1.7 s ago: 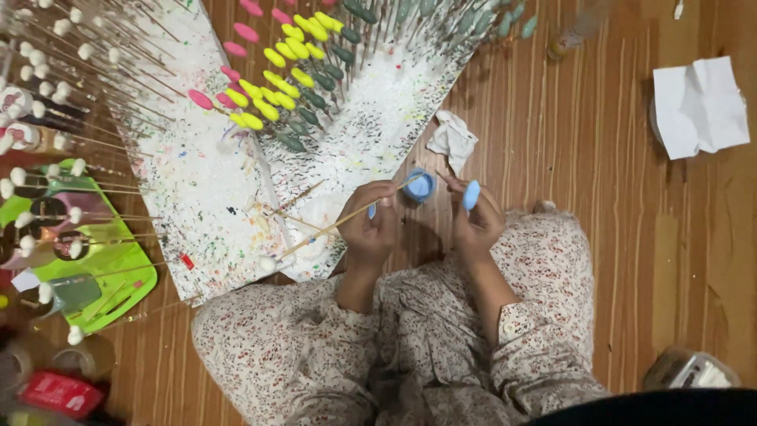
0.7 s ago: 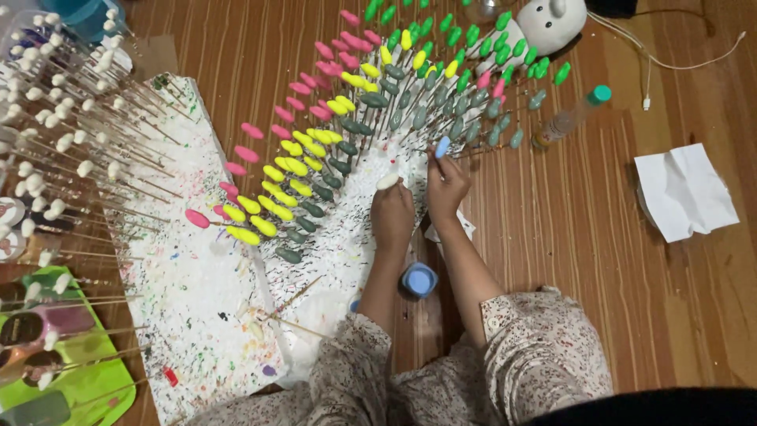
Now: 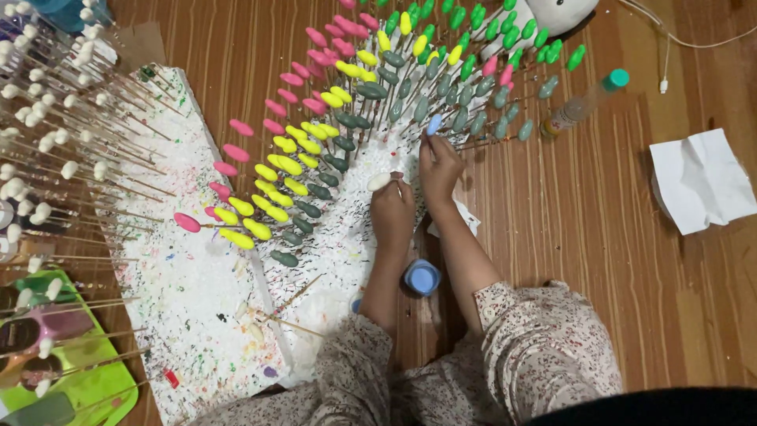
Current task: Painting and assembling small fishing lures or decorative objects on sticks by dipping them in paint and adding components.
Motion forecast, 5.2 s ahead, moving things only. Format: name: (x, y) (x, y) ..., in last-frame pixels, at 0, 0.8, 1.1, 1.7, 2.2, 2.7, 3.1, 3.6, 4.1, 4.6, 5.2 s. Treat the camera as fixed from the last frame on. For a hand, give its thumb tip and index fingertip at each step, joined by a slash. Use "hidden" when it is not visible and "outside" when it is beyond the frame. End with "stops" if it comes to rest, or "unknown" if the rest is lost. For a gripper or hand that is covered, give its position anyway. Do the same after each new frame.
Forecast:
stick float with white bulb: (381, 182) (383, 184) (386, 197) (381, 242) (381, 242) (368, 232) (370, 239) stops
stick float with cream bulb and brown stem: (279, 309) (279, 309) (279, 309) (279, 309) (279, 309) (270, 329) (243, 330) (225, 364) (193, 397) (223, 413) (284, 383)
white jar lid with blue paint inside: (357, 305) (357, 305) (357, 305) (357, 305) (357, 305) (357, 305) (363, 276) (372, 270) stops
left hand: (399, 184)/(402, 179) (402, 187)/(404, 183) (397, 203)/(401, 203) (376, 253)/(378, 250) (337, 265)/(339, 259) (311, 270)/(314, 265) (296, 276)/(278, 272) (295, 288)/(284, 284) (264, 315)/(253, 304) (286, 312)/(272, 292) (363, 291)/(363, 290)
right hand: (424, 138)/(420, 136) (420, 135)/(420, 127) (431, 170)/(431, 156) (378, 259)/(383, 246) (375, 243)/(376, 241) (366, 240)/(367, 238) (356, 276)/(363, 267) (331, 283)/(328, 276) (328, 285)/(323, 277) (339, 304)/(337, 301) (387, 269)/(396, 264)

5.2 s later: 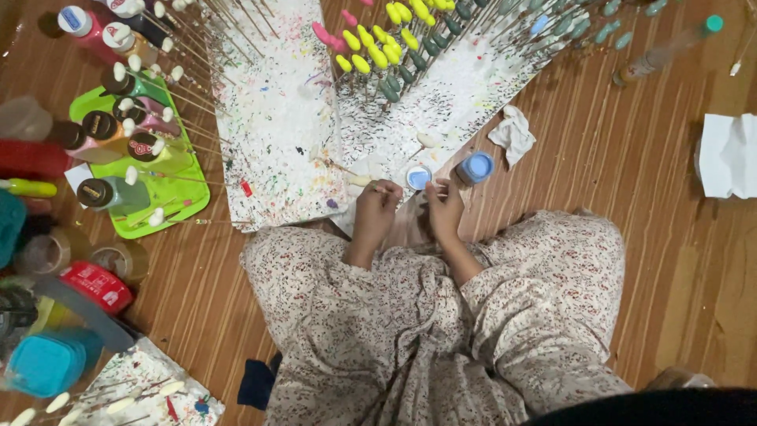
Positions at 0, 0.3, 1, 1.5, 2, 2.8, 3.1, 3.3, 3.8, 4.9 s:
stick float with cream bulb and brown stem: (361, 181) (378, 191) (387, 199) (413, 225) (402, 231) (396, 230) (398, 230) (394, 230) (401, 236) (400, 234)
white jar lid with blue paint inside: (419, 178) (419, 178) (429, 186) (444, 194) (448, 199) stops
left hand: (399, 193)/(400, 193) (408, 191)/(406, 189) (419, 191)/(418, 191) (433, 200)/(430, 202) (431, 200)/(430, 201) (429, 202)/(428, 205) stops
right hand: (424, 184)/(434, 183) (428, 184)/(431, 185) (440, 187)/(444, 181) (451, 187)/(446, 176) (454, 192)/(447, 181) stops

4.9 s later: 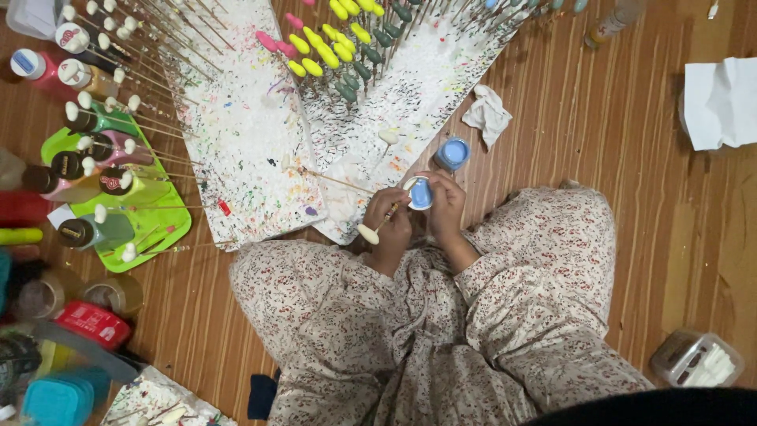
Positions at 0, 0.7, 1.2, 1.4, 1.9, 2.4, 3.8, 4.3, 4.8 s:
stick float with cream bulb and brown stem: (371, 231) (391, 232) (376, 225) (370, 220) (369, 211) (365, 218) (355, 223) (363, 217) (365, 214)
white jar lid with blue paint inside: (419, 193) (423, 191) (428, 195) (425, 197) (426, 201) (422, 202) (432, 200) stops
right hand: (430, 179)/(415, 175) (452, 157)/(412, 169) (449, 166)/(412, 180) (447, 167)/(409, 183) (449, 167)/(411, 185) (448, 164)/(409, 187) (455, 160)/(412, 186) stops

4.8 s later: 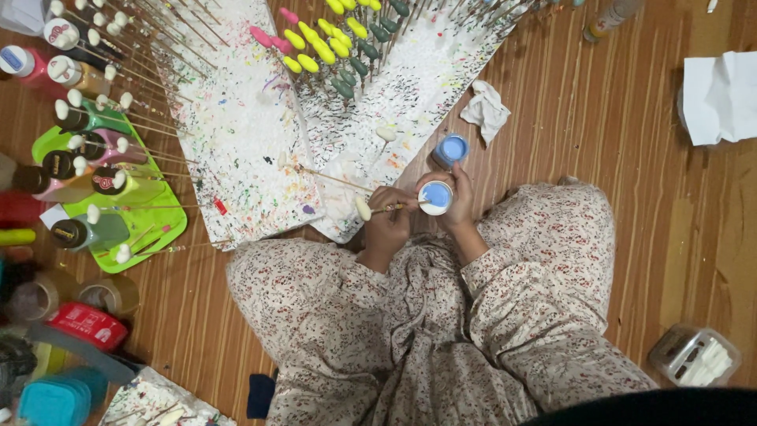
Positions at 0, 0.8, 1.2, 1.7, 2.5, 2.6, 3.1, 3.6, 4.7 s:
stick float with cream bulb and brown stem: (368, 209) (369, 211) (375, 213) (383, 223) (360, 225) (353, 222) (361, 190) (371, 193) (409, 205)
white jar lid with blue paint inside: (435, 198) (435, 197) (433, 196) (431, 197) (430, 192) (429, 189) (413, 186) (406, 181) (393, 175)
left hand: (414, 196)/(413, 208) (416, 201)/(414, 209) (421, 203)/(422, 212) (424, 202)/(429, 210) (406, 193)/(409, 199) (392, 188)/(396, 191) (388, 173)/(388, 166) (390, 173)/(389, 166) (393, 184)/(402, 175)
right hand: (461, 161)/(420, 183) (461, 161)/(419, 185) (459, 162)/(419, 184) (457, 163)/(416, 183) (460, 161)/(416, 175) (455, 157)/(422, 170) (425, 177)/(425, 175) (416, 184)/(419, 170) (418, 184)/(415, 179)

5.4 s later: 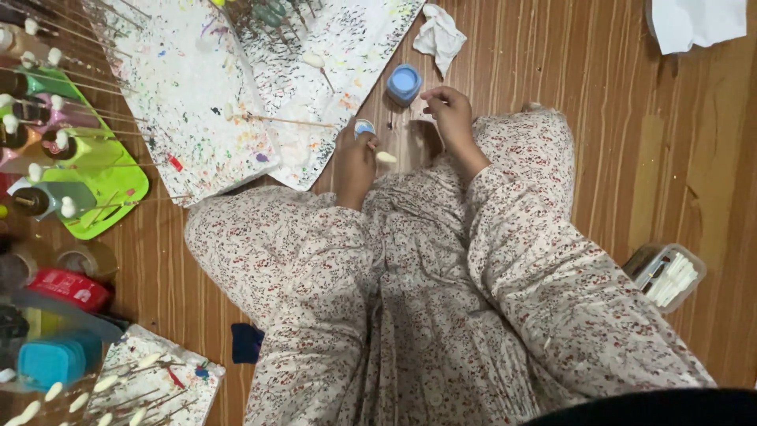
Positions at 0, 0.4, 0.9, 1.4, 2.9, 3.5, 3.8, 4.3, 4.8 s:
stick float with cream bulb and brown stem: (384, 156) (389, 130) (386, 93) (419, 81) hidden (424, 91) (423, 86) (418, 84) (417, 83)
white jar lid with blue paint inside: (364, 129) (366, 130) (375, 127) hidden hidden hidden hidden hidden (382, 130)
small jar of blue paint: (403, 84) (403, 84) (403, 84) (431, 81) (452, 84) (439, 82) stops
left hand: (369, 147)/(374, 142) (374, 138)/(370, 141) (378, 132)/(370, 116) (402, 99)/(394, 101) (414, 79)/(410, 81) (407, 115)/(405, 109) (405, 118)/(417, 100) (402, 115)/(408, 100) (399, 122)/(407, 100)
right hand: (430, 100)/(424, 96) (429, 100)/(424, 96) (427, 102)/(426, 88) (404, 110)/(424, 70) (416, 110)/(429, 73) (410, 111)/(427, 76) stops

